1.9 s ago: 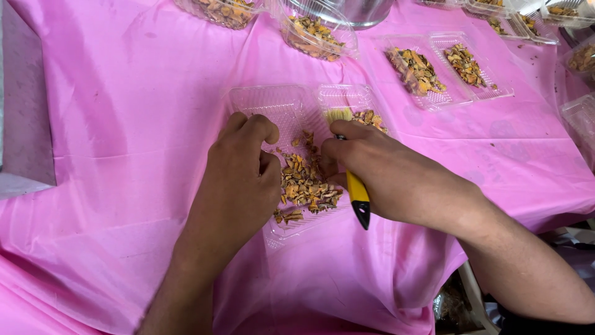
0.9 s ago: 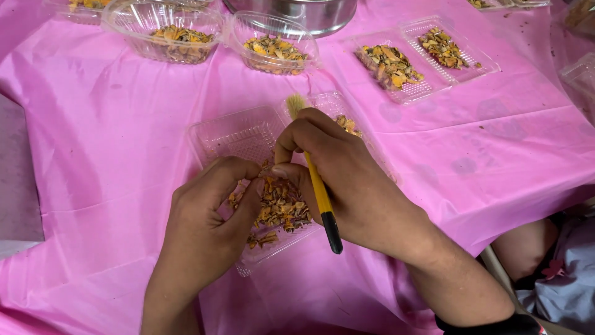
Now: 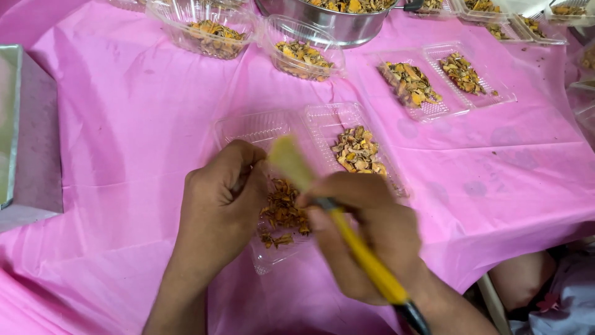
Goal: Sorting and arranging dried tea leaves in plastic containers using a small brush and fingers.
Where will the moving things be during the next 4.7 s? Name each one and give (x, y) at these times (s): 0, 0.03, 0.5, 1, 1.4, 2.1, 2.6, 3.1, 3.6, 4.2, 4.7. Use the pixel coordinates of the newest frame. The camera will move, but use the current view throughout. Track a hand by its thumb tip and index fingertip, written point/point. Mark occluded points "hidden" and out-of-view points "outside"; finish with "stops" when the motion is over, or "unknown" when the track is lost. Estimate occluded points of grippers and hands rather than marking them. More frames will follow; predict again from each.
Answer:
yellow-handled brush: (342, 228) (337, 230) (378, 183) (357, 183) (374, 228) (493, 143) (347, 189) (289, 201) (325, 167) (376, 146) (443, 124)
open clear clamshell container with dried pieces: (308, 181) (308, 181) (308, 181) (308, 181) (308, 181) (311, 180) (309, 182) (314, 180) (312, 184) (312, 184) (331, 163)
small dried orange-brown piece: (283, 163) (282, 163) (276, 159) (282, 165) (278, 164) (430, 112) hidden hidden hidden hidden hidden
left hand: (262, 167)/(265, 177) (260, 167)/(264, 178) (261, 171)/(262, 185) (268, 171)/(263, 195) (265, 169)/(273, 182) (240, 164)/(250, 148) (237, 167)/(248, 158) (237, 167)/(248, 166) (249, 167)/(259, 157) (292, 171)/(282, 158) (262, 158)/(268, 134)
right hand: (319, 212)/(310, 196) (319, 206)/(311, 193) (356, 157)/(343, 147) (329, 164)/(325, 139) (334, 218)/(342, 190) (449, 106)/(455, 112) (312, 194)/(287, 177) (261, 213)/(263, 213) (288, 155)/(288, 155) (337, 132)/(335, 126) (395, 113)/(402, 104)

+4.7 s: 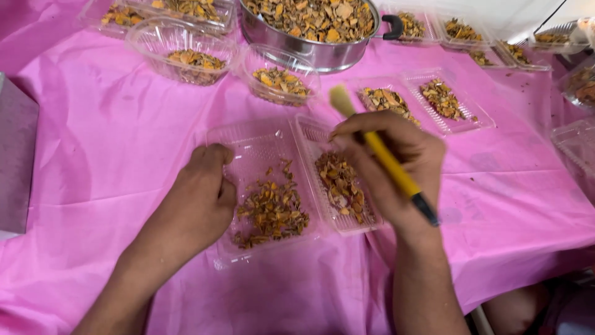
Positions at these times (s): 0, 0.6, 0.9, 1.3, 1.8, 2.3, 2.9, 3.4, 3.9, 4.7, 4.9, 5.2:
yellow-handled brush: (382, 155) (386, 173) (378, 175) (377, 177) (370, 178) (412, 174) (435, 163) (355, 174) (333, 180) (344, 218) (352, 211) (353, 218)
open clear clamshell container with dried pieces: (299, 186) (280, 194) (272, 196) (268, 197) (268, 195) (297, 193) (329, 179) (319, 181) stops
small dried tan piece: hidden hidden hidden hidden hidden hidden hidden hidden (291, 172) (272, 183) (269, 184) (264, 180)
left hand: (224, 181)/(233, 158) (198, 184)/(213, 172) (183, 188)/(199, 177) (181, 189)/(195, 189) (177, 195)/(184, 200) (213, 189)/(225, 182) (254, 181)/(256, 180) (282, 168)/(288, 177) (287, 179)/(293, 180) (265, 194)/(265, 196) (263, 193)/(261, 199) (257, 189)/(253, 197)
right hand: (338, 143)/(342, 135) (377, 178)/(361, 170) (359, 176)/(347, 169) (356, 184)/(349, 180) (351, 185)/(343, 185) (384, 174)/(387, 177) (418, 163)/(412, 160) (313, 163)/(315, 147) (293, 178)/(295, 171) (322, 227)/(327, 192) (317, 206)/(316, 187) (320, 200)/(320, 183)

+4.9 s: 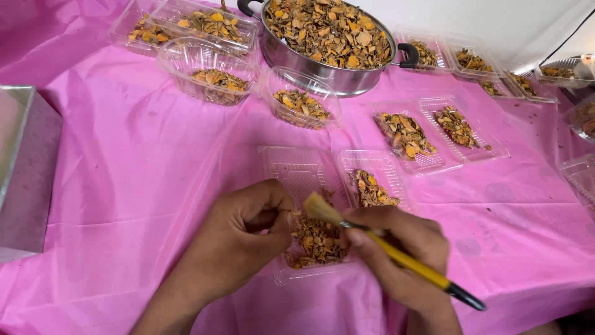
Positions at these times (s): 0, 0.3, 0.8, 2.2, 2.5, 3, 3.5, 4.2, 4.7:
yellow-handled brush: (388, 248) (389, 256) (378, 256) (404, 263) (380, 273) (347, 236) (450, 207) (355, 244) (373, 229)
left hand: (290, 221)/(289, 228) (283, 216)/(282, 226) (278, 221)/(281, 229) (295, 230)/(293, 230) (289, 213)/(289, 219) (298, 226)/(295, 230) (288, 223)/(285, 229) (286, 225)/(287, 231) (317, 235)/(321, 236)
right hand: (350, 241)/(349, 220) (354, 234)/(352, 216) (343, 235)/(341, 222) (374, 250)/(398, 221) (352, 265)/(362, 232) (296, 227)/(304, 229) (400, 185)/(407, 185) (322, 246)/(323, 248) (332, 228)/(332, 230)

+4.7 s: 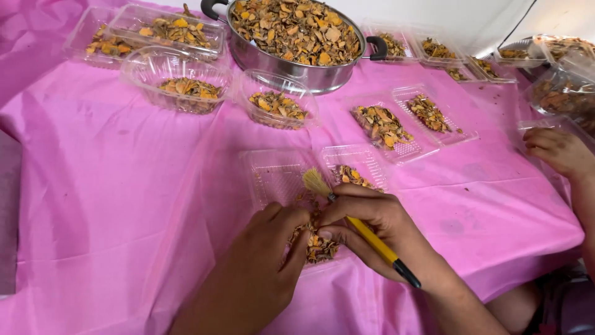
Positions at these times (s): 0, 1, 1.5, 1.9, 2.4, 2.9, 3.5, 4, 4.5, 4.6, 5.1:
yellow-handled brush: (360, 226) (354, 225) (357, 230) (342, 231) (359, 269) (337, 272) (339, 239) (344, 236) (387, 271) (368, 267) (432, 206)
small dried orange piece: hidden (309, 229) (308, 225) (300, 217) (290, 215) (293, 220) (297, 227) (297, 232) (291, 220) (289, 224) hidden
left hand: (306, 238)/(311, 238) (304, 237)/(309, 243) (301, 236)/(303, 247) (296, 233)/(291, 244) (287, 240)/(279, 240) (287, 235)/(281, 235) (292, 236)/(290, 247) (294, 238)/(294, 245) (283, 231)/(286, 235) (286, 231)/(288, 235) (270, 223)/(271, 226)
right hand: (320, 230)/(321, 232) (309, 233)/(315, 226) (313, 230)/(317, 230) (304, 223)/(306, 225) (331, 265)/(321, 251) (316, 272)/(312, 251) (305, 230)/(304, 220) (301, 233)/(300, 231) (356, 275)/(368, 237) (332, 258)/(323, 243) (393, 186)/(393, 186)

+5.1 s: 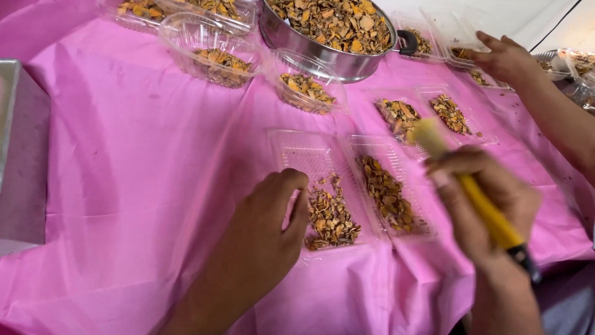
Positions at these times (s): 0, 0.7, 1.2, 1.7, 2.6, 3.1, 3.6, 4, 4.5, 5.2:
yellow-handled brush: (475, 196) (361, 176) (383, 204) (383, 214) (373, 248) (383, 247) (378, 247) (367, 228) (394, 217) (383, 249)
small dried orange-brown piece: hidden hidden (327, 193) (330, 193) (314, 185) (306, 181) (306, 181) (319, 194) (342, 207) (318, 195)
left hand: (306, 198)/(306, 201) (303, 204)/(293, 215) (322, 200)/(328, 204) (327, 212)/(333, 207) (303, 201)/(305, 196) (302, 190)/(303, 201) (299, 187)/(302, 201) (310, 200)/(309, 213) (330, 213)/(340, 217) (307, 211)/(296, 216)
right hand: (435, 173)/(434, 174) (351, 187)/(332, 187) (330, 201)/(331, 189) (343, 194)/(340, 187) (345, 236)/(349, 213) (355, 235)/(373, 213) (360, 232)/(353, 219) (334, 209)/(337, 192) (356, 208)/(348, 204) (350, 234)/(352, 211)

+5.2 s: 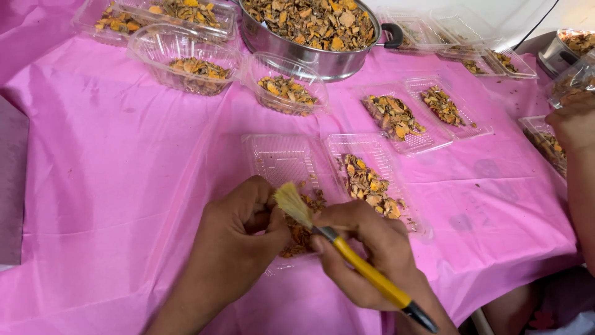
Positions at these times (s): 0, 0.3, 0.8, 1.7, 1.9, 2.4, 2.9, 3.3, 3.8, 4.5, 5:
yellow-handled brush: (351, 256) (373, 249) (343, 228) (331, 227) (322, 227) (353, 211) (339, 225) (330, 229) (357, 217) (358, 217) (352, 221)
left hand: (280, 219)/(266, 225) (274, 214)/(268, 221) (297, 228)/(289, 229) (277, 216)/(275, 217) (275, 215)/(274, 222) (275, 211)/(274, 219) (275, 212)/(271, 224) (274, 212)/(273, 223) (288, 218)/(292, 221) (296, 220)/(303, 221) (291, 220)/(290, 228)
right hand: (319, 242)/(319, 218) (331, 233)/(328, 224) (296, 217)/(294, 215) (296, 232)/(286, 230) (294, 232)/(289, 235) (318, 212)/(310, 214) (313, 230)/(303, 227) (301, 228)/(305, 237) (313, 219)/(310, 220) (307, 213)/(307, 202) (309, 210)/(301, 198)

